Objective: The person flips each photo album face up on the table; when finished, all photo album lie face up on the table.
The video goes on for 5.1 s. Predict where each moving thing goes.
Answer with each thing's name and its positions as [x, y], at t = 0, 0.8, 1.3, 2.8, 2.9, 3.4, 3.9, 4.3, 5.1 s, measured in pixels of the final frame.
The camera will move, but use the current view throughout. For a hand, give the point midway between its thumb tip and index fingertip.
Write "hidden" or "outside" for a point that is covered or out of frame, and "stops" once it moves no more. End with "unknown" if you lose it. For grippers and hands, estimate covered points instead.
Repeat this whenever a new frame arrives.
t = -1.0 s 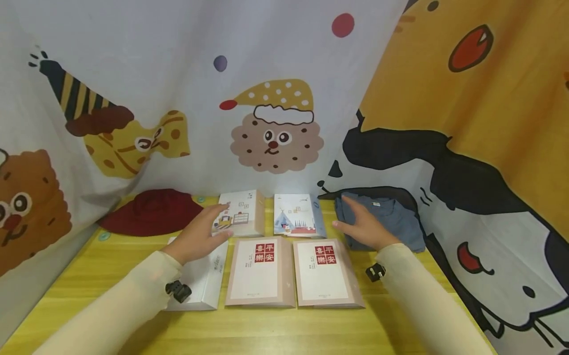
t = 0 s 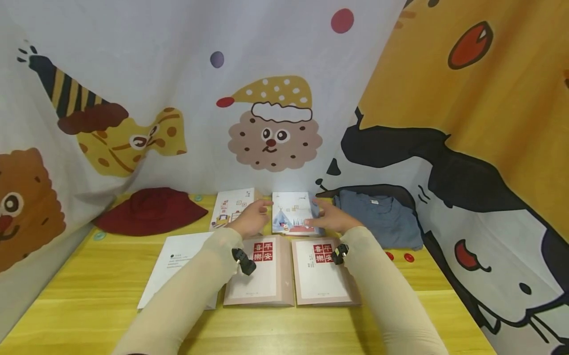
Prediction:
white photo album with blue tent illustration: [294, 213] [300, 212] [299, 212] [296, 209] [296, 208] [297, 204] [303, 200] [303, 201] [299, 213]
left hand: [273, 209] [281, 212] [282, 214] [285, 211] [285, 210] [284, 195] [290, 194] [294, 205] [281, 211]
right hand: [311, 210] [310, 214] [310, 216] [312, 217] [312, 217] [301, 202] [301, 192] [312, 196] [315, 216]

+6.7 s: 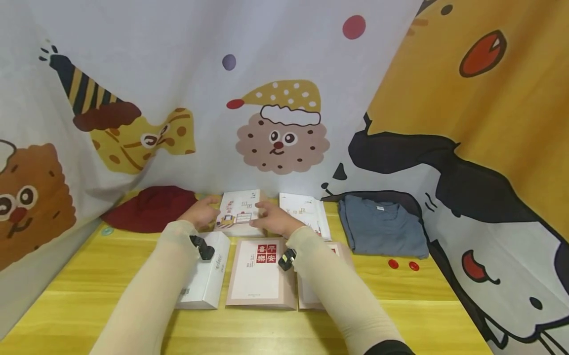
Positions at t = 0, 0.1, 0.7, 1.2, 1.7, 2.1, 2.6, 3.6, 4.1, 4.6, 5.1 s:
white photo album with yellow and red furniture illustration: [240, 212] [240, 212] [242, 210] [242, 210] [242, 207] [243, 206] [252, 202] [252, 211] [244, 212] stops
left hand: [220, 206] [218, 208] [224, 209] [226, 209] [228, 201] [229, 197] [237, 184] [232, 207] [224, 207] [222, 206] [200, 217]
right hand: [253, 213] [252, 213] [254, 215] [255, 215] [256, 216] [251, 211] [253, 192] [260, 214] [257, 216] [259, 215] [251, 224]

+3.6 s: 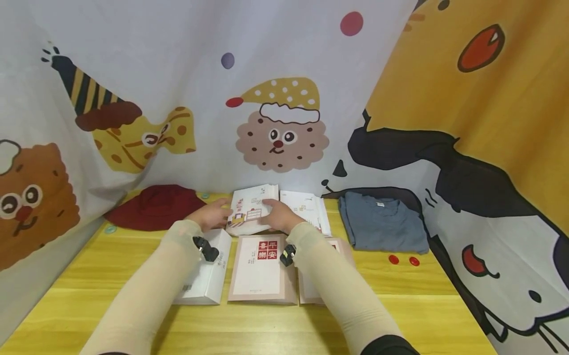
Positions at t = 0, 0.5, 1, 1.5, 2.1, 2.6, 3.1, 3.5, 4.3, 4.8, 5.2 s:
white photo album with black lettering: [192, 266] [192, 266] [192, 266] [192, 266] [192, 266] [190, 265] [188, 265] [188, 265] [185, 259] [195, 256] [201, 258]
left hand: [233, 205] [225, 205] [223, 204] [201, 215] [175, 237] [166, 254] [164, 260] [165, 260] [170, 243] [179, 234] [184, 236]
right hand: [261, 211] [258, 214] [259, 212] [252, 222] [227, 248] [208, 268] [202, 273] [203, 272] [210, 272] [206, 261] [211, 241]

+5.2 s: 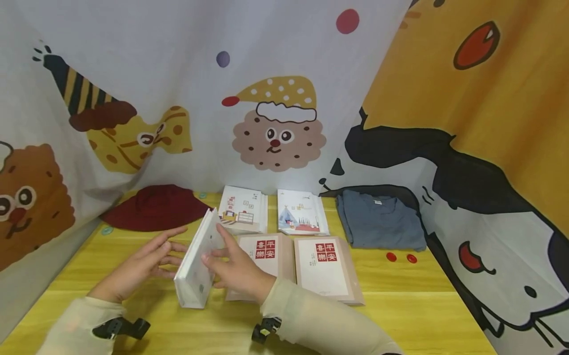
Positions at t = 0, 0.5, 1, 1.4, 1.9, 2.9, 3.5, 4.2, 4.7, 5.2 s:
white photo album with black lettering: [198, 258] [200, 263] [190, 264] stops
left hand: [180, 236] [180, 246] [171, 251] [169, 249] [191, 237] [242, 261] [244, 260] [244, 259] [246, 248] [252, 243]
right hand: [209, 241] [209, 259] [206, 269] [206, 262] [247, 251] [276, 260] [276, 259] [278, 259] [273, 260] [270, 256]

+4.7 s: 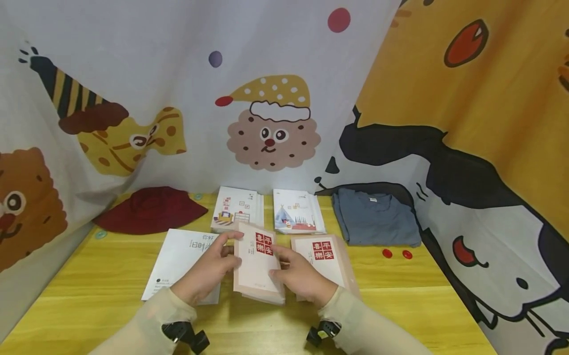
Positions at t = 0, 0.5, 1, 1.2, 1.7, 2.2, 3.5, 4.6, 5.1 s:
pink photo album with red characters: [259, 262] [262, 260] [272, 260] [272, 265] [273, 267] [263, 267] [254, 266] stops
left hand: [242, 249] [248, 243] [257, 243] [261, 250] [248, 253] [240, 250] [285, 255] [306, 260] [304, 259]
right hand: [270, 260] [267, 256] [282, 235] [281, 241] [286, 261] [281, 262] [328, 246] [332, 256] [331, 258]

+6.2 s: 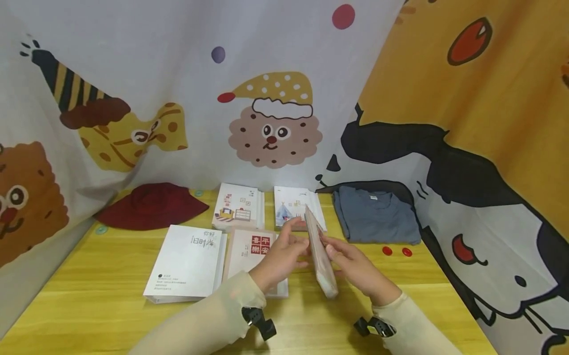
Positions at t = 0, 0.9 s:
pink photo album with red characters: [320, 251] [332, 259]
left hand: [308, 229] [318, 255]
right hand: [325, 242] [344, 261]

